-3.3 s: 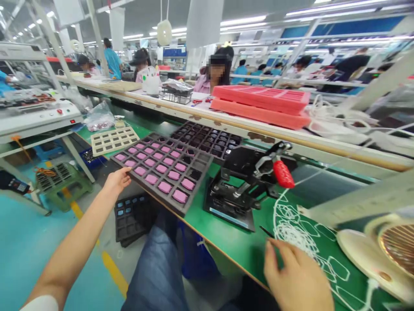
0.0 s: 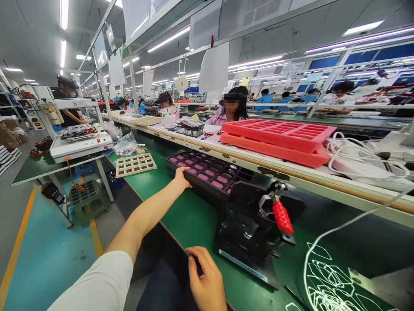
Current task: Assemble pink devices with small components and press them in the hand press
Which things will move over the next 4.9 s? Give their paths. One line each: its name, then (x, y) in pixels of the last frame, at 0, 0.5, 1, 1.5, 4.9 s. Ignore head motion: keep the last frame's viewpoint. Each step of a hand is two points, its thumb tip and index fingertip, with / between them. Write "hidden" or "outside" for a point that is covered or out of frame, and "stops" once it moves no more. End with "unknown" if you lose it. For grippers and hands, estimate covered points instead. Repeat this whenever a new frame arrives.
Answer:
black hand press with red handle: (256, 229) (256, 229) (262, 231) (269, 233) (269, 221)
black foam tray of pink devices: (204, 171) (188, 175) (191, 175) (187, 175) (177, 190)
black foam tray of dark parts: (204, 189) (189, 194) (193, 194) (188, 195) hidden
pile of white liner rings: (333, 289) (333, 289) (333, 289) (333, 289) outside
left hand: (188, 164)/(192, 167) (171, 173)/(175, 175) (171, 174)/(173, 175) (170, 172)/(172, 174) (168, 258)/(160, 239)
right hand: (192, 255)/(185, 251) (265, 264)/(281, 260) unknown

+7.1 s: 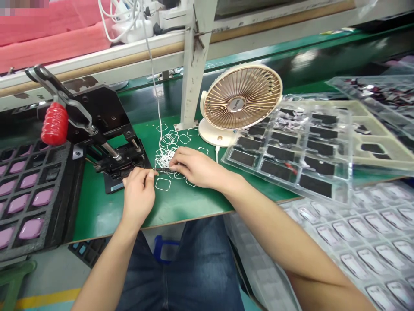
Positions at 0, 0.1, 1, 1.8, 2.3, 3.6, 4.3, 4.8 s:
black tweezers: (162, 170) (162, 171) (164, 171) (136, 188) (132, 191) (199, 164) (193, 174) (215, 161)
left hand: (151, 171)/(157, 176) (151, 172)/(157, 176) (153, 170)/(157, 178) (108, 192)/(120, 197) (110, 194)/(122, 197) (158, 174)/(163, 163) (131, 193)/(139, 183) (178, 202)/(169, 181)
right hand: (172, 166)/(171, 169) (172, 170)/(171, 169) (173, 173)/(172, 170) (174, 160)/(174, 160) (143, 191)/(143, 188) (195, 171)/(194, 168) (187, 176)/(190, 173) (206, 158)/(206, 160)

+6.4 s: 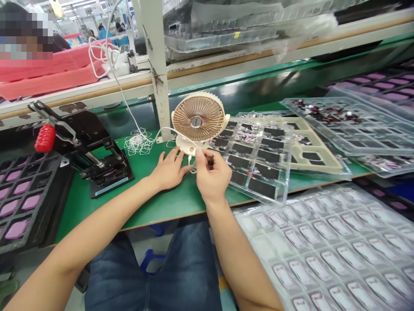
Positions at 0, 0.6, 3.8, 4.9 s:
black tweezers: (210, 162) (209, 160) (160, 188) hidden
left hand: (189, 166)/(184, 152) (175, 158)/(176, 150) unknown
right hand: (199, 151)/(197, 153) (199, 151)/(197, 154) (153, 188)/(159, 187) unknown

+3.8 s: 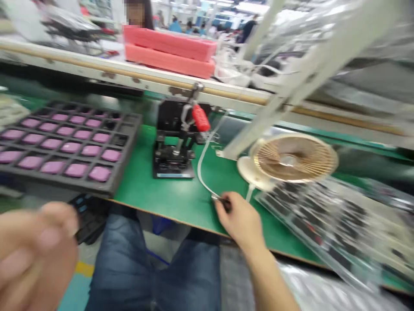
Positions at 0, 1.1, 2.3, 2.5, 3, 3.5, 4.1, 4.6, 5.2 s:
black tweezers: (223, 202) hidden hidden (236, 221) (241, 232) (202, 215) (197, 225) (193, 221) hidden
pink device with yellow insert: hidden (78, 106) (110, 167) (154, 195) (175, 216) (182, 224) (173, 213) (174, 217) (173, 219)

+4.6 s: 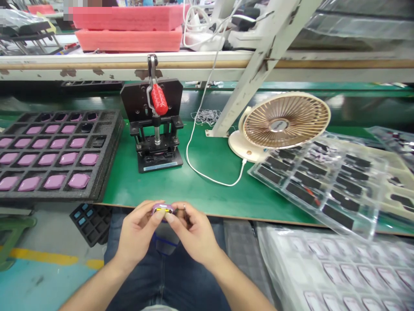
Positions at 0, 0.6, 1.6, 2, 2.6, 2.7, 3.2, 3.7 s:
black tweezers: (183, 210) hidden (198, 231) (193, 231) (192, 233) (191, 232) (194, 236) (219, 217)
thin white liner ring: hidden hidden hidden hidden hidden hidden (164, 206) (190, 199)
right hand: (168, 214)/(167, 213) (168, 216)/(168, 214) (174, 221)/(169, 212) (172, 222)/(166, 213) (172, 221)/(166, 215) (172, 221)/(165, 215) (173, 224)/(169, 218) (198, 202)/(199, 196)

